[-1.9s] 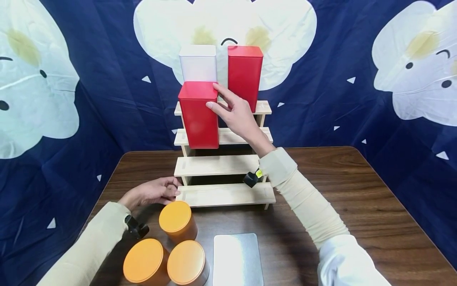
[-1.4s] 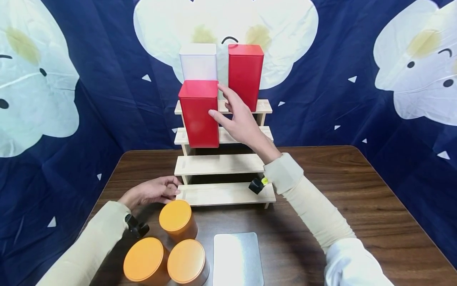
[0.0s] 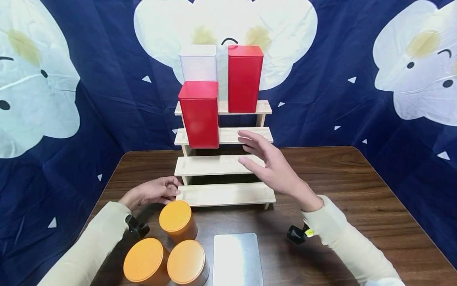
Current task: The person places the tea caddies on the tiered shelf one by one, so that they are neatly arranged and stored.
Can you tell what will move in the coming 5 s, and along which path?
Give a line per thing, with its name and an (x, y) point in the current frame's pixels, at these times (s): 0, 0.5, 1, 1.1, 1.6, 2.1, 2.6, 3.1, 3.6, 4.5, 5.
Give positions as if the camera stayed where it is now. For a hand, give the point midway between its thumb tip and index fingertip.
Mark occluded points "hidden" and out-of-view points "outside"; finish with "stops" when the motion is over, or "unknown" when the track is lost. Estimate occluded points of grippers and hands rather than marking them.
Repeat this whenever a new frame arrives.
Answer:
black rectangular tea caddy: (238, 261) (238, 261) (238, 261) (238, 261) (238, 261) (238, 261) (237, 262) (238, 263) (240, 254) (245, 217) (248, 192)
right hand: (234, 146) (233, 179) (236, 208) (236, 214) (239, 248) (241, 261) (241, 261) (243, 263) (246, 252) (253, 211) (257, 185)

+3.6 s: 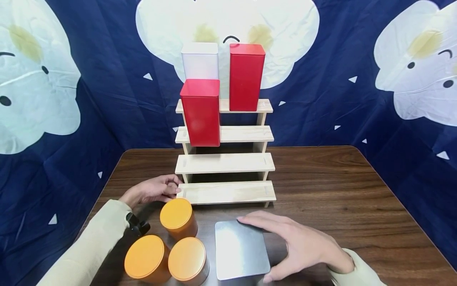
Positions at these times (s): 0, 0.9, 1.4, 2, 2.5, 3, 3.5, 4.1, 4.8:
black rectangular tea caddy: (241, 251) (246, 215) (249, 190) (251, 161) (249, 139) (246, 129) (244, 121) (246, 117) (246, 115)
right hand: (247, 249) (254, 209) (258, 183) (260, 152) (258, 127) (254, 115) (252, 103) (253, 98) (254, 95)

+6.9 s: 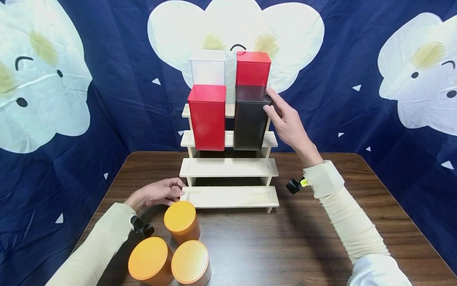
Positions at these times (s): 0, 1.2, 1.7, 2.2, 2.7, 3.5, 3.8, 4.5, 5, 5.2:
orange round tea caddy: (182, 221) (182, 221) (182, 221) (182, 221) (182, 221) (182, 221) (182, 220) (185, 218) (191, 201) (193, 194)
right hand: (260, 98) (251, 121) (218, 159) (191, 191) (181, 203) (177, 215) (177, 215) (180, 211) (187, 192) (189, 186)

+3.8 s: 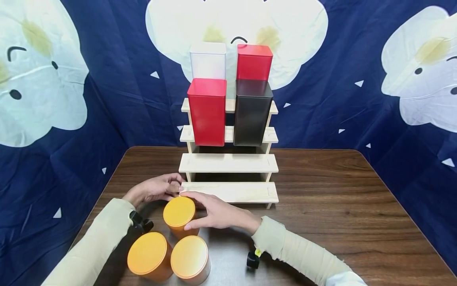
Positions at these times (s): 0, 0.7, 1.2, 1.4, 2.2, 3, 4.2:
orange round tea caddy: (181, 216) (184, 214) (190, 197) (193, 191) (198, 180) stops
right hand: (176, 211) (179, 208) (186, 189) (188, 183) (193, 170) (196, 170) (203, 182)

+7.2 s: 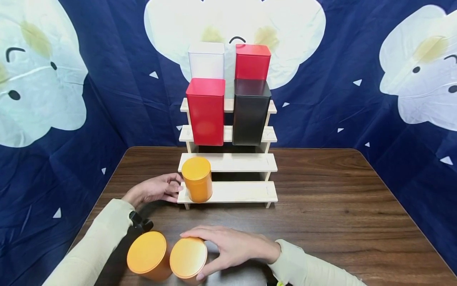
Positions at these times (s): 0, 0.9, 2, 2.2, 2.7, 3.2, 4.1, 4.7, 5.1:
orange round tea caddy: (189, 261) (192, 252) (211, 217) (215, 210) (224, 193) (228, 184) (229, 179) stops
right hand: (183, 257) (186, 249) (205, 210) (209, 203) (218, 185) (223, 174) (223, 168) (225, 167) (228, 165)

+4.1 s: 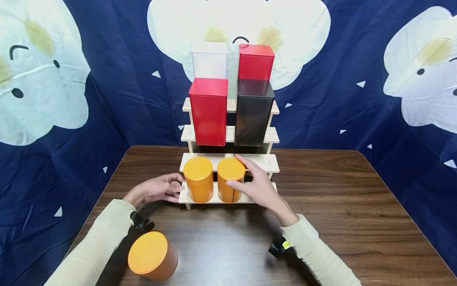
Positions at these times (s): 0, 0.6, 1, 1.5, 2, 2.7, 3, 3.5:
right hand: (225, 169) (227, 168) (231, 165) (221, 175) (206, 189) (189, 204) (182, 212) (172, 226)

